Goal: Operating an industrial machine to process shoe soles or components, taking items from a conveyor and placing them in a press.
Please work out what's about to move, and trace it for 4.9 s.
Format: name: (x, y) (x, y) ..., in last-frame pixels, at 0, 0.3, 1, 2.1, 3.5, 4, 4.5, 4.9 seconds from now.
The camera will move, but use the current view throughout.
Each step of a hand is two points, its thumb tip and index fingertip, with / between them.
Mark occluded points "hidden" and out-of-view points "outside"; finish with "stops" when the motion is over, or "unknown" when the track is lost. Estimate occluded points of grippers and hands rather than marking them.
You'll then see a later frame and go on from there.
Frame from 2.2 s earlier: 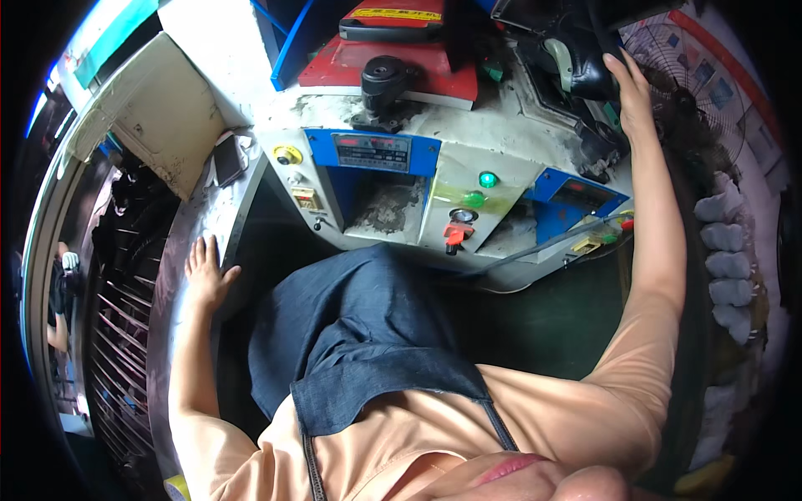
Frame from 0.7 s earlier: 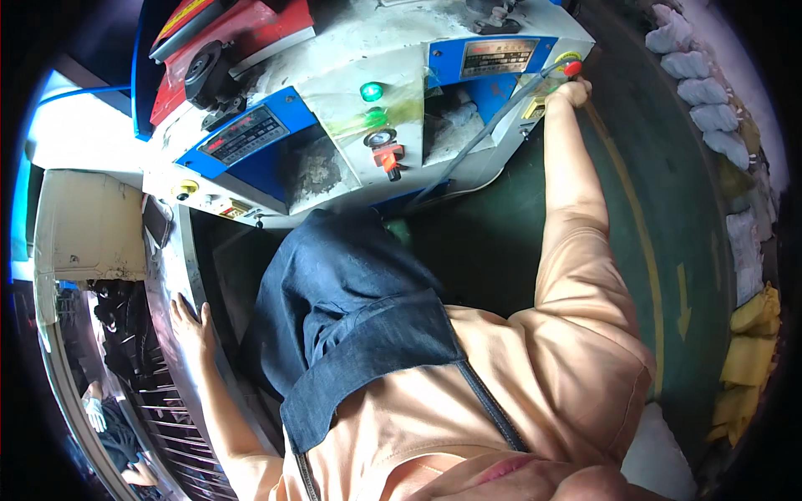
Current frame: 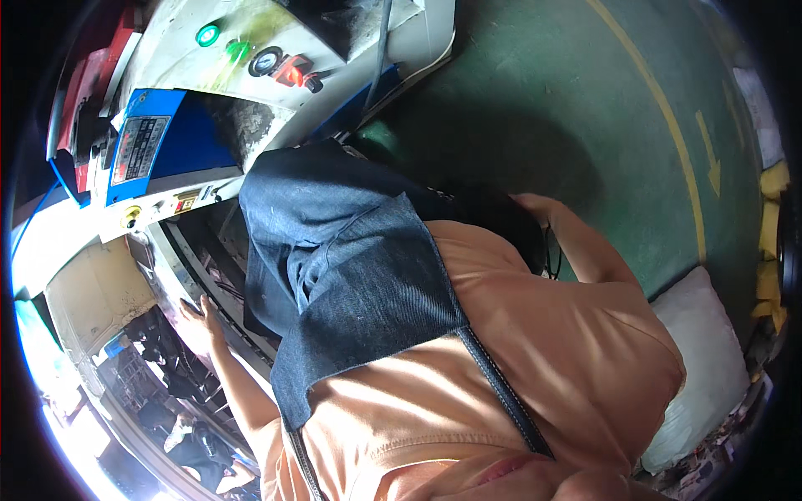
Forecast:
black leather shoe on green last: hidden hidden hidden hidden hidden hidden (63, 110) (113, 37)
left hand: (204, 297)/(178, 299) (202, 294)/(178, 297) (202, 294)/(178, 298) (202, 293)/(177, 297) (260, 271)/(257, 274) (236, 280)/(237, 280) (212, 319)/(208, 329) (216, 323)/(215, 332)
right hand: (503, 189)/(500, 200) (501, 183)/(488, 199) (500, 181)/(492, 191) (499, 180)/(492, 189) (476, 141)/(474, 161) (409, 91)/(401, 106) unknown

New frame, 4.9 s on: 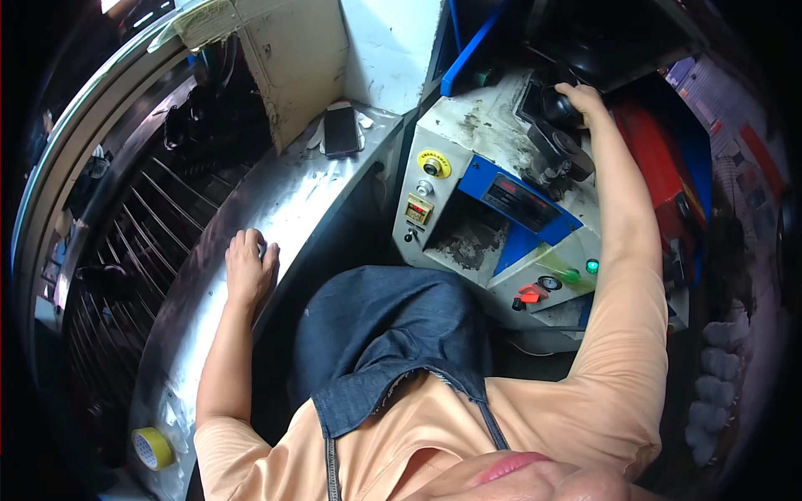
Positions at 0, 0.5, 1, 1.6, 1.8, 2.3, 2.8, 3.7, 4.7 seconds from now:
black leather shoe on green last: (563, 103) (512, 85) (139, 293) (117, 277) hidden hidden hidden hidden hidden
black leather shoe on green last: hidden hidden hidden hidden hidden (97, 264) (273, 331) (571, 100) (550, 102)
left hand: (274, 248)/(260, 244) (379, 235)/(353, 161) (118, 308)/(121, 303) (101, 325)/(92, 336) (109, 286)/(90, 295) (107, 263)/(97, 264) (259, 355)/(316, 300) (300, 233)/(291, 209) (296, 229)/(288, 207)
right hand: (556, 84)/(567, 93) (593, 115)/(556, 97) (259, 285)/(250, 264) (249, 286)/(247, 275) (249, 303)/(240, 283) (246, 308)/(237, 285) (351, 259)/(315, 269) (554, 84)/(574, 70) (408, 152)/(405, 139)

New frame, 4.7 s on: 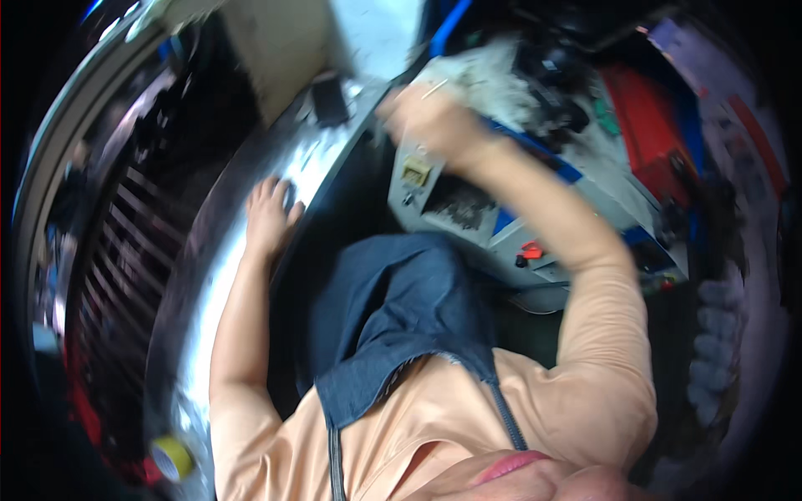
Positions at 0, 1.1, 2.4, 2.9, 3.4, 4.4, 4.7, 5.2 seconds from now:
black leather shoe on green last: hidden hidden (658, 161) (620, 126) (145, 292) hidden hidden hidden
left hand: (297, 206)/(286, 183) (298, 206)/(288, 183) (296, 206)/(287, 184) (440, 231)/(414, 153) (148, 300)/(142, 284) (102, 306)/(85, 306) (194, 261)/(176, 253) (184, 271)/(174, 263)
right hand: (411, 116)/(407, 104) (464, 237)/(463, 225) (672, 144)/(677, 144) (681, 203)/(655, 174) (365, 262)/(330, 235) (392, 250)/(381, 240) (391, 245)/(378, 237) (390, 252)/(373, 245)

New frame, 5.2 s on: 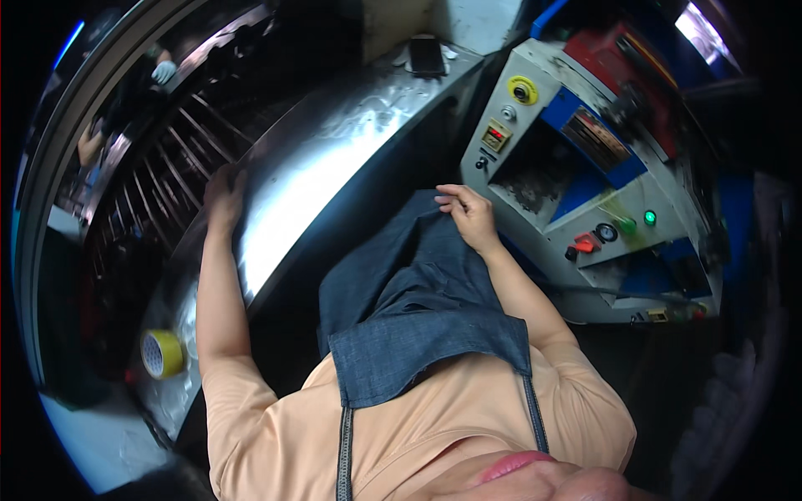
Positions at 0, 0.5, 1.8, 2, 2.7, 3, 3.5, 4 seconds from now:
black leather shoe on green last: hidden hidden (160, 132) (241, 145) (663, 196) (732, 182) (703, 176) (704, 173)
left hand: (243, 173)/(233, 165) (249, 171)/(234, 163) (175, 128)/(169, 132) (252, 148)/(238, 96) (558, 133)/(606, 100) (387, 126)/(386, 94) (355, 144)/(347, 117) (360, 140)/(353, 116)
right hand: (455, 200)/(441, 188) (456, 196)/(447, 187) (315, 191)/(313, 169) (374, 83)/(342, 97) (692, 276)/(675, 230) (751, 205)/(749, 192) (705, 178)/(714, 169) (704, 175)/(719, 166)

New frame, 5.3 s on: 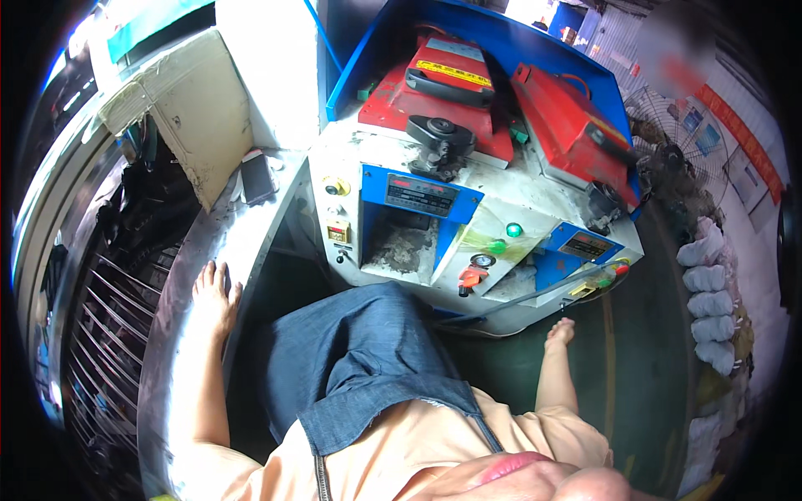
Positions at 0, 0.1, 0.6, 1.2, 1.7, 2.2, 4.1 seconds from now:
black leather shoe on green last: hidden hidden hidden hidden (410, 100) (367, 90) (107, 437)
right hand: (569, 318)/(565, 317) (536, 320)/(531, 323) (435, 302)/(428, 293) (430, 269)/(423, 257) (452, 82)/(473, 67) (504, 64)/(497, 72) (320, 293)/(306, 293)

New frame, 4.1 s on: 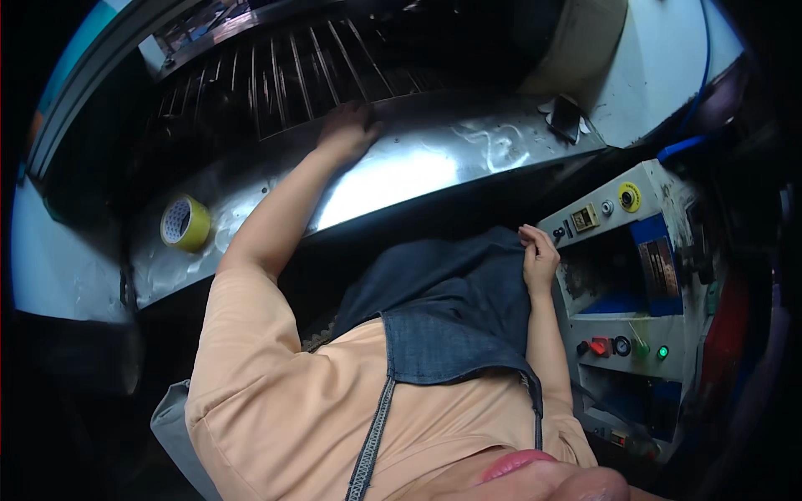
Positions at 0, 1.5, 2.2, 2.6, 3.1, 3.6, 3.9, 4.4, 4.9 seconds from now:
black leather shoe on green last: hidden hidden hidden hidden hidden (265, 41) (261, 45) (392, 95) (575, 275)
left hand: (379, 124)/(368, 104) (392, 120)/(379, 90) unknown
right hand: (532, 237)/(525, 227) (532, 236)/(527, 225) (531, 238)/(526, 227) (531, 238)/(525, 227) (500, 184)/(493, 170) (435, 164)/(439, 149) (428, 167)/(433, 150) (536, 117)/(488, 112) (613, 316)/(579, 273)

